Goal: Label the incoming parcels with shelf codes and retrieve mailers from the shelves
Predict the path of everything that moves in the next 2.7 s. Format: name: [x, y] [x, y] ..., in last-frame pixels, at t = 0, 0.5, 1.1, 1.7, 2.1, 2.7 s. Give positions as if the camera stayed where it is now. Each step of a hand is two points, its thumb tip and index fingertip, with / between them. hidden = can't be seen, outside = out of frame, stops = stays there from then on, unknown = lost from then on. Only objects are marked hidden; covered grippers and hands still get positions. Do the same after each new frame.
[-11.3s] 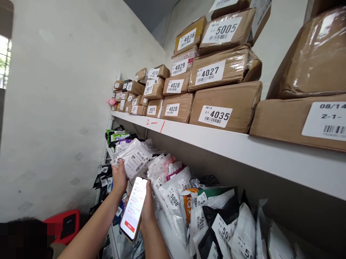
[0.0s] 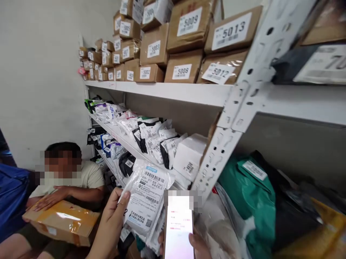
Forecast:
small white plastic mailer: [146, 199] [154, 227] [147, 218] [146, 216] stops
smartphone: [179, 229] outside outside outside [184, 258] [182, 256]
left hand: [128, 191]/[124, 203] [142, 227]/[131, 237] [139, 221]/[126, 228] [139, 218]/[126, 225] [143, 214]/[129, 222] [141, 217]/[126, 222]
right hand: [191, 238]/[168, 229] [208, 257]/[178, 247] outside/[176, 250] outside/[177, 233] outside/[178, 231] outside/[179, 229]

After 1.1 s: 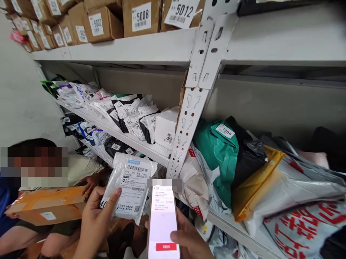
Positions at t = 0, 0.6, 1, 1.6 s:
smartphone: [163, 222] [162, 210] [163, 207] [162, 206]
left hand: [120, 190]/[111, 199] [121, 189]/[112, 196] [124, 185]/[115, 194] [124, 187]/[112, 195]
right hand: [171, 234]/[157, 204] [164, 232]/[159, 192] [165, 228]/[160, 190] [166, 219]/[161, 189]

